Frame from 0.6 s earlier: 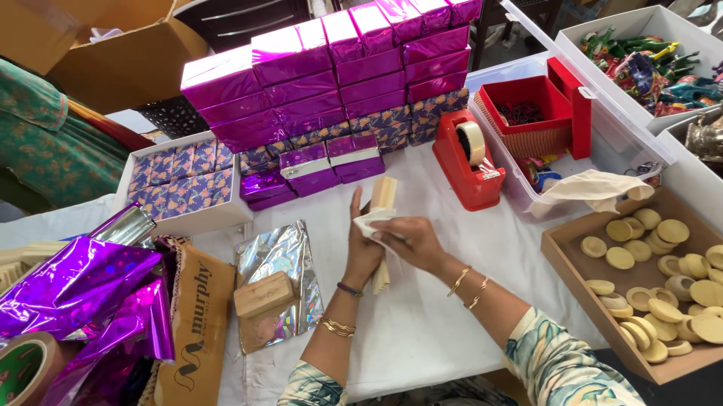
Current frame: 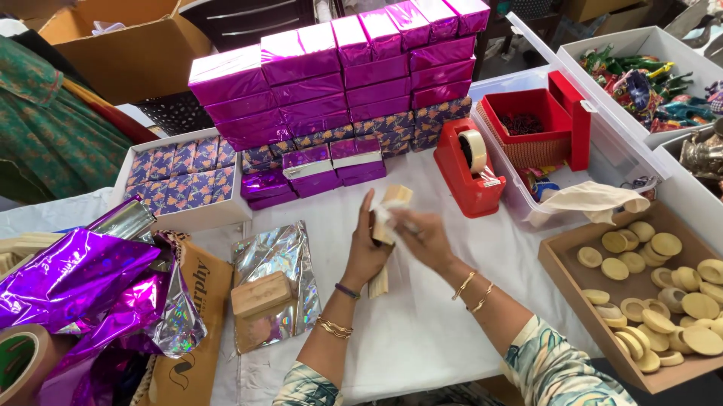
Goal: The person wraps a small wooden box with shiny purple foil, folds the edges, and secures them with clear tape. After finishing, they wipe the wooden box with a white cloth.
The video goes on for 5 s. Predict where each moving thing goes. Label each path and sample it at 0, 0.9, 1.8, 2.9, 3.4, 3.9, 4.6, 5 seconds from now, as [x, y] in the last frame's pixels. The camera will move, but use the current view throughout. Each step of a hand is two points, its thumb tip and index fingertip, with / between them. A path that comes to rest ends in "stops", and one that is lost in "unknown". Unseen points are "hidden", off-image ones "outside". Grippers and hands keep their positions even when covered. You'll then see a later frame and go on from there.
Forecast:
small wooden box with lid: [385, 235] [379, 227] [387, 243] [342, 225] [350, 220] [347, 222] [317, 220] [348, 223]
small white cloth: [390, 214] [367, 230] [400, 201] [350, 240] [349, 262] [351, 245] [342, 258] [364, 232]
left hand: [395, 241]/[370, 189] [394, 237]/[359, 188] [398, 244]/[378, 192] [349, 210]/[329, 195] [346, 208]/[355, 198] [328, 209]/[366, 211] [296, 212]/[329, 206] [331, 210]/[362, 205]
right hand: [391, 224]/[389, 210] [387, 236]/[378, 221] [408, 201]/[405, 191] [363, 257]/[351, 245] [366, 261]/[356, 256] [367, 256]/[357, 244] [356, 272]/[348, 262] [372, 244]/[369, 232]

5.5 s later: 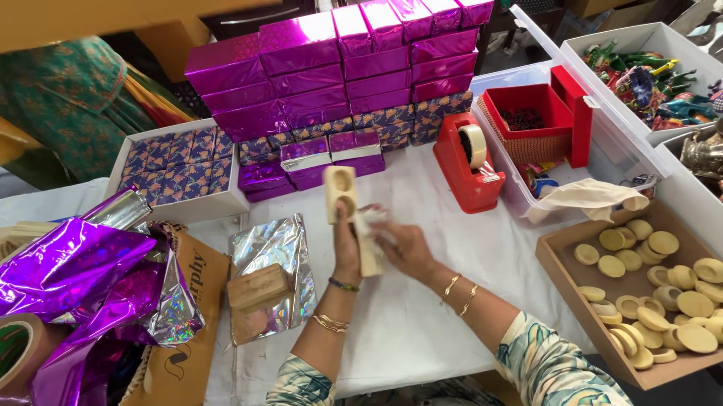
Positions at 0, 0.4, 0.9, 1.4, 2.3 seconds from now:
small wooden box with lid: [352, 219] [371, 224] [384, 226] [391, 235] [378, 226]
small white cloth: [371, 222] [387, 201] [393, 205] [412, 198] [396, 232]
left hand: [336, 205]/[374, 206] [357, 210]/[380, 205] [363, 209]/[391, 210] [373, 211]/[403, 212] [378, 218]/[368, 188]
right hand: [380, 233]/[377, 220] [393, 213]/[390, 199] [395, 215]/[394, 204] [410, 201]/[413, 196] [390, 221]/[380, 220]

